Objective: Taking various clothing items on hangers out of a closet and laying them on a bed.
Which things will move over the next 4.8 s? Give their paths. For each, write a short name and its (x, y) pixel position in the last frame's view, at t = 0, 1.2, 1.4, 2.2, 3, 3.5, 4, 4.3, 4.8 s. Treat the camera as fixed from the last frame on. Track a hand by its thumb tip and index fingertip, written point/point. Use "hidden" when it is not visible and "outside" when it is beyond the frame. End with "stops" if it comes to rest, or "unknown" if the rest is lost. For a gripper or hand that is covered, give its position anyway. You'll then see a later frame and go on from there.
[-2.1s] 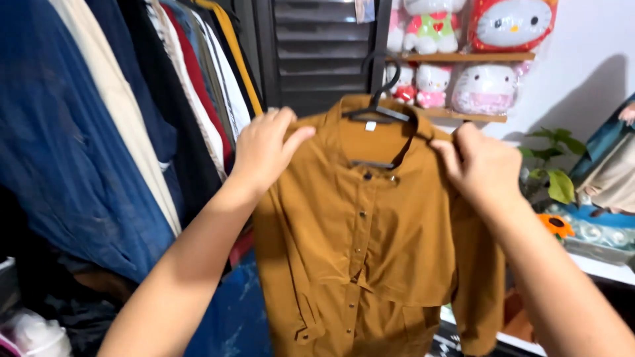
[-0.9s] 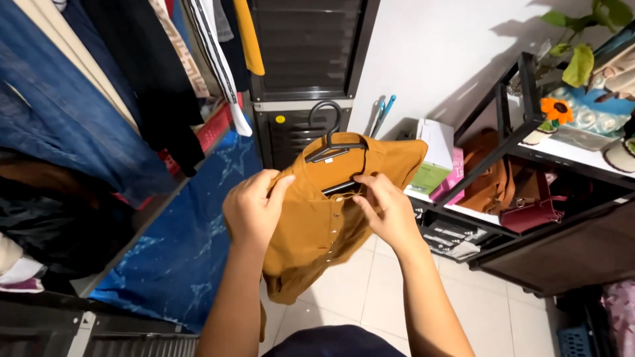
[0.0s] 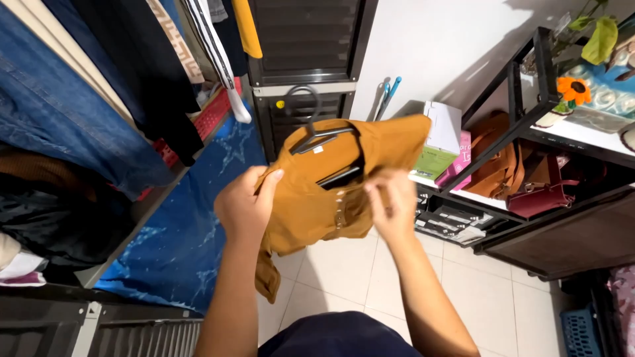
mustard button-up shirt on a hanger: (322, 198) (391, 162) (407, 165) (444, 162) (491, 292) outside outside outside outside
left hand: (277, 171)/(267, 171) (307, 184)/(306, 164) (306, 183)/(305, 177) (309, 208)/(288, 196) (509, 234)/(510, 202) outside outside outside outside
right hand: (367, 184)/(372, 184) (545, 89)/(560, 89) (584, 77)/(602, 88) outside outside outside outside outside outside

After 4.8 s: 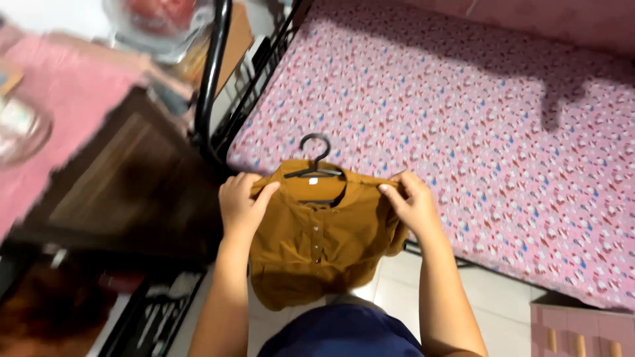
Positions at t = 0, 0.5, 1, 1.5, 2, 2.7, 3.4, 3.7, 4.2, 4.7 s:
mustard button-up shirt on a hanger: (317, 238) (324, 179) (329, 145) (333, 147) (313, 160) (313, 160) (313, 160) hidden hidden hidden
left hand: (276, 184)/(259, 184) (295, 112)/(280, 110) (307, 82)/(303, 76) (322, 95)/(317, 75) (275, 101)/(250, 87) (224, 243)/(173, 266) outside outside outside unknown
right hand: (382, 186)/(392, 186) (380, 120)/(389, 121) (381, 92)/(388, 92) (372, 103)/(380, 95) (352, 102)/(355, 96) (296, 129)/(284, 119) (200, 332)/(172, 327) outside outside unknown

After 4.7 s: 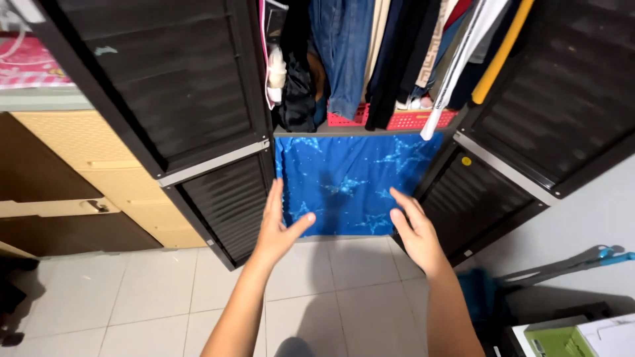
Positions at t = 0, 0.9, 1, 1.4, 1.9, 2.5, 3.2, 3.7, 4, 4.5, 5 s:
blue denim shirt on a hanger: (342, 50) (342, 50) (342, 50) (342, 50) outside outside outside outside outside outside (418, 58)
left hand: (313, 218)/(279, 181) (335, 28)/outside (343, 1)/outside outside outside outside outside outside outside outside outside
right hand: (394, 213)/(394, 192) (345, 44)/(348, 11) (348, 18)/outside outside outside outside outside outside outside outside outside/(625, 2)

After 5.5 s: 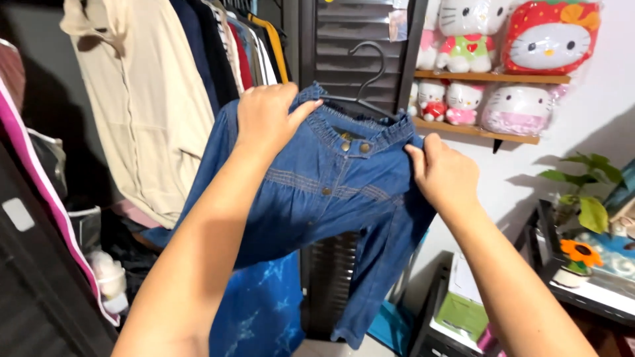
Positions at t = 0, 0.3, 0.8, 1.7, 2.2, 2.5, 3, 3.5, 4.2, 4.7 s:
blue denim shirt on a hanger: (322, 203) (370, 218) (455, 313) outside outside outside outside outside outside outside
left hand: (320, 103)/(288, 105) (369, 106)/(337, 108) (418, 194)/(387, 198) outside outside outside outside outside outside outside
right hand: (408, 148)/(430, 153) (463, 148)/(488, 154) (525, 220)/(558, 225) outside outside outside unknown

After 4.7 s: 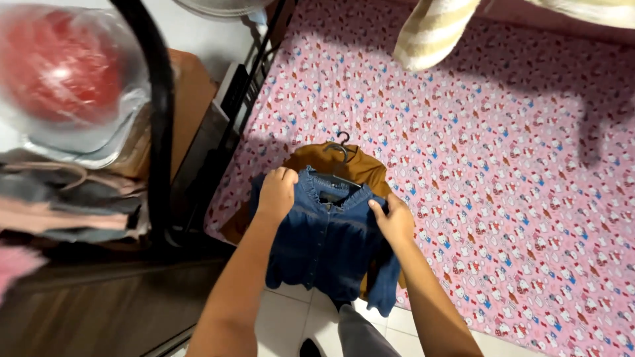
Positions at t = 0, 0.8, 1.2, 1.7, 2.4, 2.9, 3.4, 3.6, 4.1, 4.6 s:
left hand: (294, 181)/(295, 178) (271, 246)/(235, 224) outside outside outside outside unknown
right hand: (369, 202)/(387, 206) (320, 214)/(320, 198) (252, 261)/(246, 241) outside outside outside unknown

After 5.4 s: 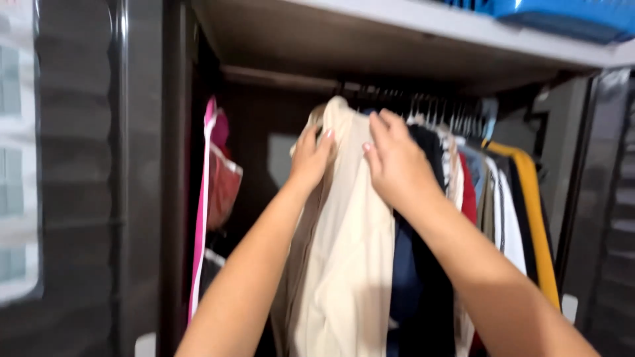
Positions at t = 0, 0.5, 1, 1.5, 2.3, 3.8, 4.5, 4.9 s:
cream zip jacket on a hanger: (342, 248) (353, 228) (353, 223) (364, 219) (417, 258) outside hidden hidden
left hand: (331, 133)/(316, 123) (329, 122)/(332, 130) (325, 141)/(312, 136) (312, 127)/(290, 122) (373, 136)/(358, 125) (634, 353)/(529, 315) unknown
right hand: (367, 146)/(373, 115) (370, 137)/(371, 130) (370, 126)/(381, 124) (382, 124)/(405, 124) (480, 164)/(518, 171) outside unknown

